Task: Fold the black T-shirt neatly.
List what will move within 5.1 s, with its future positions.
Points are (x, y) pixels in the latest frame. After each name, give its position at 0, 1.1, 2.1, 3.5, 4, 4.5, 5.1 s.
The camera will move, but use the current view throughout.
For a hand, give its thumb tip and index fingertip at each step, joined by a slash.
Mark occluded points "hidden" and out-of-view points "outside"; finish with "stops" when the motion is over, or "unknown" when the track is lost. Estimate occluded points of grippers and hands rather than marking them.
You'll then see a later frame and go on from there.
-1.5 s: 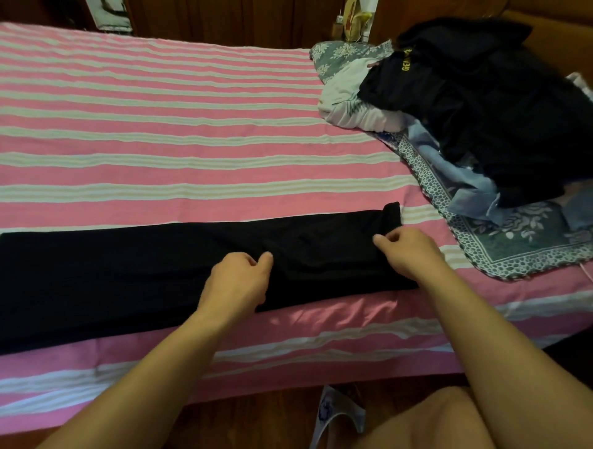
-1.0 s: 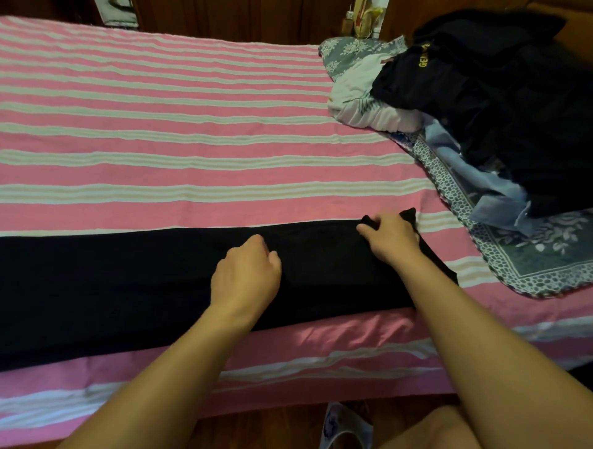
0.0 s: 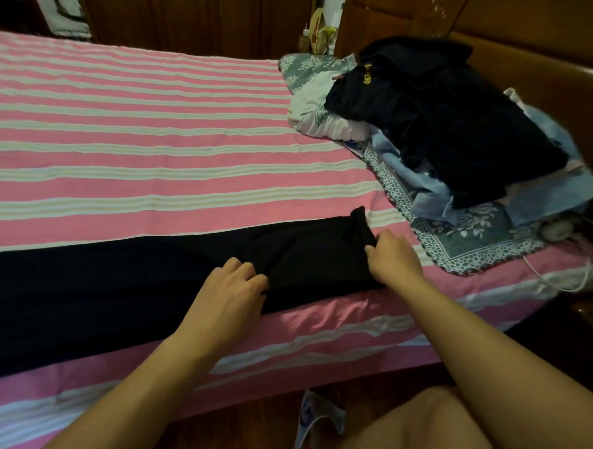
plain black T-shirt: (167, 287) (197, 280) (202, 281) (226, 288) (137, 301) (254, 264) (249, 272)
left hand: (264, 297)/(261, 290) (98, 274)/(80, 251) outside (91, 332)/(79, 282) outside (131, 279)/(121, 248) (193, 270)/(186, 241)
right hand: (369, 243)/(380, 241) (231, 251)/(241, 222) (208, 257)/(214, 237) (197, 244)/(207, 244) (5, 232)/(9, 229) (183, 266)/(184, 263) (366, 249)/(387, 251)

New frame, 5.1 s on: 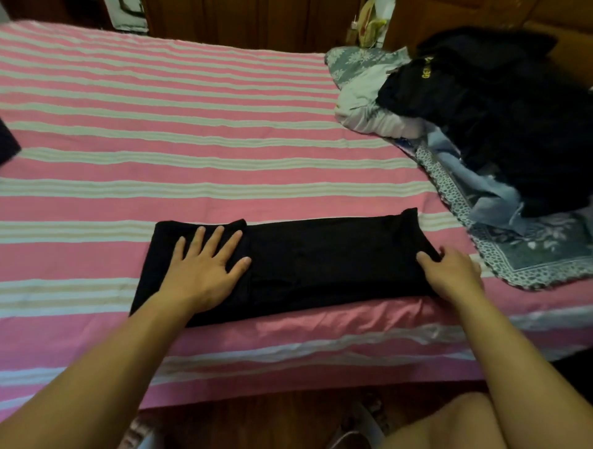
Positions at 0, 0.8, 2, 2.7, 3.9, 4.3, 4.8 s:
plain black T-shirt: (296, 266) (268, 269) (327, 266) (318, 247) (278, 258) (272, 265) (266, 278)
left hand: (246, 259)/(238, 230) (216, 272)/(204, 244) (336, 214)/(316, 189) (327, 276)/(323, 248) (248, 274)/(238, 293) (228, 271)/(212, 255) (223, 348)/(230, 310)
right hand: (420, 254)/(442, 258) (303, 209)/(312, 224) (380, 220)/(361, 236) (359, 247)/(360, 239) (317, 246)/(325, 258) (321, 259)/(322, 231) (312, 349)/(288, 290)

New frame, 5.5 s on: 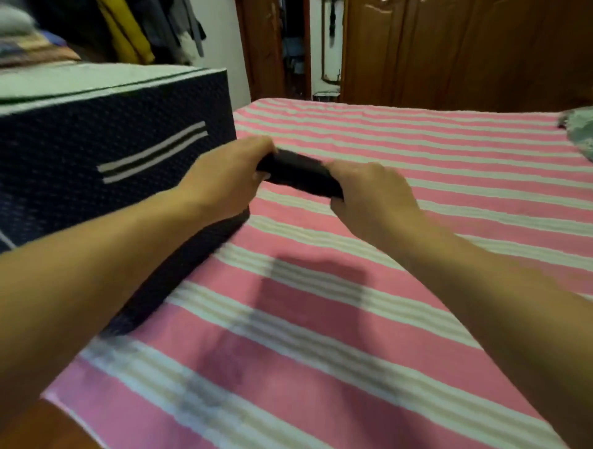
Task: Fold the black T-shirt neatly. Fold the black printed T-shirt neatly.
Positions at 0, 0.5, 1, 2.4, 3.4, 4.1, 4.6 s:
plain black T-shirt: (299, 173) (268, 252) (265, 245) hidden hidden (260, 244) (260, 244)
left hand: (259, 173)/(268, 158) (220, 295)/(234, 258) (218, 244)/(218, 233) outside unknown
right hand: (339, 193)/(325, 174) (289, 304)/(270, 262) (270, 290)/(282, 267) unknown

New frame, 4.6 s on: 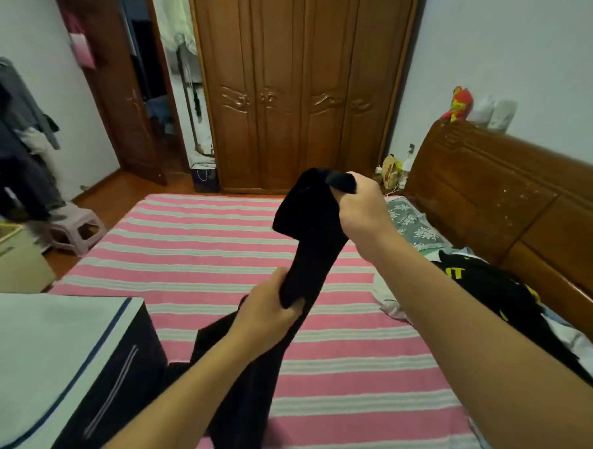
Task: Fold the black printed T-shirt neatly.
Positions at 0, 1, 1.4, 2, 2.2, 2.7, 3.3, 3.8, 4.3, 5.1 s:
black T-shirt with grey CHILAXY print: (273, 356) (317, 428) (318, 344) (323, 239) (303, 310) (299, 391) (312, 429) (304, 420) (311, 430) (317, 438)
left hand: (304, 299)/(301, 282) (197, 413)/(202, 411) (210, 263)/(218, 261) (201, 255)/(203, 250) (199, 379)/(211, 360) outside outside outside outside outside
right hand: (334, 182)/(325, 191) (419, 421)/(419, 409) (410, 263)/(425, 258) (445, 253)/(452, 248) (432, 369)/(429, 357) (410, 436)/(407, 429) outside outside outside outside

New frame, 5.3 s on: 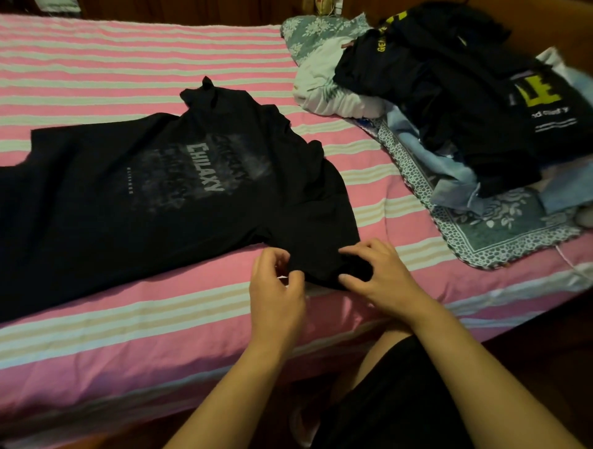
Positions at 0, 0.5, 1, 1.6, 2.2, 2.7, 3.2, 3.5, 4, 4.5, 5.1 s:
black T-shirt with grey CHILAXY print: (176, 194) (176, 196) (174, 198) (180, 196) (177, 198) (177, 200) (176, 199) (178, 197) (174, 195) (177, 194) (195, 240)
left hand: (294, 273)/(295, 264) (290, 288)/(281, 279) (287, 296)/(280, 296) (304, 297)/(296, 286) (302, 296)/(294, 289) (300, 287)/(299, 291) (299, 294)/(294, 289) (320, 304)/(320, 298) (4, 347)/(18, 319) outside outside
right hand: (340, 276)/(339, 251) (348, 292)/(337, 265) (380, 265)/(378, 258) (356, 303)/(364, 273) (346, 295)/(352, 275) (316, 293)/(325, 275) (409, 273)/(402, 262) (417, 282)/(398, 276) (273, 265)/(258, 241) (355, 236)/(371, 245) (430, 279)/(434, 296)

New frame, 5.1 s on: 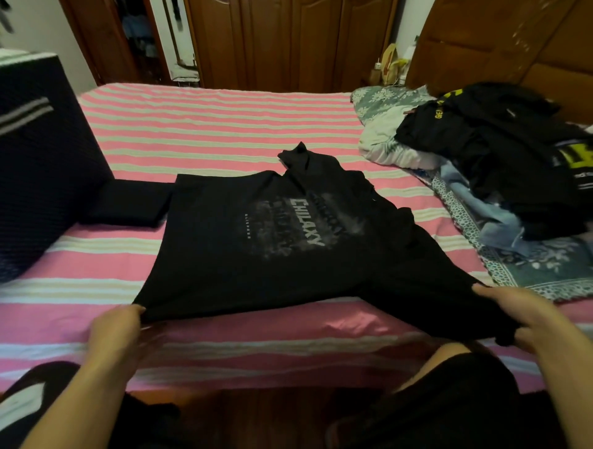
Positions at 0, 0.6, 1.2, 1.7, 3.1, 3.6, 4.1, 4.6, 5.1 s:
black T-shirt with grey CHILAXY print: (292, 236) (289, 238) (281, 218) (283, 232) (288, 210) (290, 213) (298, 244) stops
left hand: (148, 314)/(151, 313) (206, 213)/(206, 214) (202, 177)/(195, 181) (290, 276)/(291, 258) (172, 225)/(170, 218) (172, 248)/(169, 264) (145, 320)/(134, 324) (201, 272)/(197, 267) (193, 266)/(182, 276)
right hand: (469, 295)/(472, 310) (368, 193)/(368, 195) (350, 160)/(355, 160) (346, 208)/(348, 201) (404, 155)/(400, 154) (420, 233)/(419, 232) (461, 273)/(460, 265) (380, 214)/(398, 220) (372, 217)/(386, 221)

